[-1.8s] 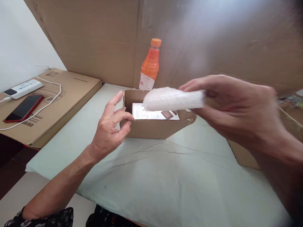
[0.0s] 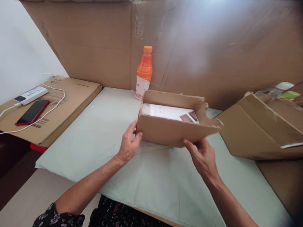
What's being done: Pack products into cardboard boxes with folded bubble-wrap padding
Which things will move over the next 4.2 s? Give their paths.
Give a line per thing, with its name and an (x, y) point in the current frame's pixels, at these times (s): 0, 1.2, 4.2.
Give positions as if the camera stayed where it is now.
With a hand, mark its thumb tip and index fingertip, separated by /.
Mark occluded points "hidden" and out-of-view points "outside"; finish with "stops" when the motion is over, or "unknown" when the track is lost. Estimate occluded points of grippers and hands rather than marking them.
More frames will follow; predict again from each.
open cardboard box with white product: (171, 123) (212, 178) hidden
left hand: (140, 132)/(139, 120) (155, 176)/(150, 152) (258, 131)/(238, 120)
right hand: (183, 137)/(185, 137) (238, 220)/(270, 194) unknown

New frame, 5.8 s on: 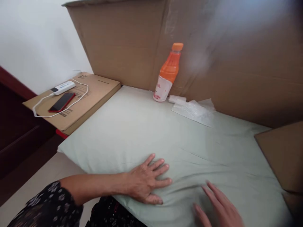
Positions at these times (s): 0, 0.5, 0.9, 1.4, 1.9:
left hand: (163, 206)/(172, 182) (147, 206)/(163, 199) (149, 205)/(164, 200) unknown
right hand: (194, 201)/(201, 184) outside/(176, 219) unknown

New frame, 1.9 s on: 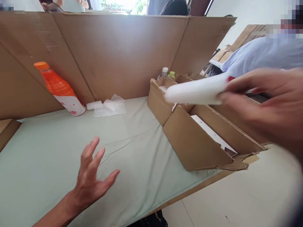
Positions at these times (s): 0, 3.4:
left hand: (115, 169)/(107, 153) (126, 127)/(129, 125)

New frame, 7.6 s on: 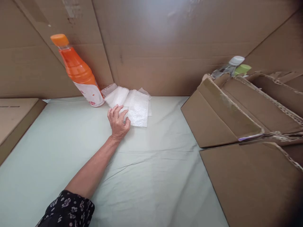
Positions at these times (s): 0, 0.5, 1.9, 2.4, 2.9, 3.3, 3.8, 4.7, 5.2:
open cardboard box with white product: (256, 186) (256, 186) (256, 186) (256, 186) (256, 186) (256, 186) (256, 186) (256, 186) (272, 185)
rolled bubble-wrap strip: hidden (166, 63) (105, 110) stops
left hand: (126, 118)/(128, 111) (130, 119)/(126, 108) (127, 116)/(124, 108) (125, 116)/(124, 107) (127, 116)/(126, 108) (88, 138)/(91, 130) (87, 139)/(90, 133) (86, 139)/(90, 133) outside/(130, 203)

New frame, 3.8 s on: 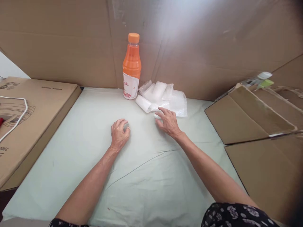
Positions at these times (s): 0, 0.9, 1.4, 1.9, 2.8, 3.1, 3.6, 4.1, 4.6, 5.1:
open cardboard box with white product: (267, 173) (267, 173) outside (181, 177) (168, 149) (176, 145) (176, 144) (176, 142) (148, 125) (135, 102)
rolled bubble-wrap strip: (143, 104) (143, 104) (143, 104) (143, 104) (143, 104) (143, 104) (136, 124) (124, 156) (110, 153) (109, 120)
left hand: (126, 127)/(128, 123) (126, 128)/(127, 123) (170, 205)/(173, 184) (149, 208)/(136, 174) (139, 173)/(133, 156) (132, 152)/(138, 141) (145, 108)/(144, 107) (122, 161)/(124, 153) (112, 159)/(112, 150) (111, 124)/(109, 121)
right hand: (156, 118)/(154, 114) (185, 139)/(182, 130) outside outside (183, 172)/(183, 165) (184, 168)/(185, 165) unknown

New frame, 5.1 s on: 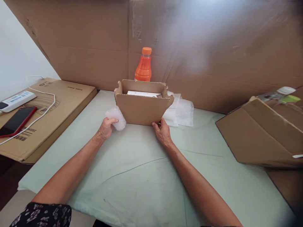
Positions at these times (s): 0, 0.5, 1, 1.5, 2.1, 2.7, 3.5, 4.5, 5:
rolled bubble-wrap strip: (116, 118) (139, 167) (175, 167) (147, 196) (148, 175) (149, 176) (149, 179) (152, 199) (179, 181)
left hand: (118, 121)/(117, 118) (128, 183)/(140, 165) (132, 182)/(138, 172) (134, 145)/(139, 145) (136, 194)/(137, 168) (133, 202)/(140, 186) (137, 185)/(139, 172) (146, 200)/(147, 172) (132, 107)/(136, 106)
right hand: (153, 123)/(155, 118) (155, 166)/(150, 162) (213, 166)/(214, 166) outside (157, 190)/(155, 184) (153, 203)/(147, 198) (153, 206)/(150, 194) (159, 195)/(157, 185) (185, 183)/(184, 176)

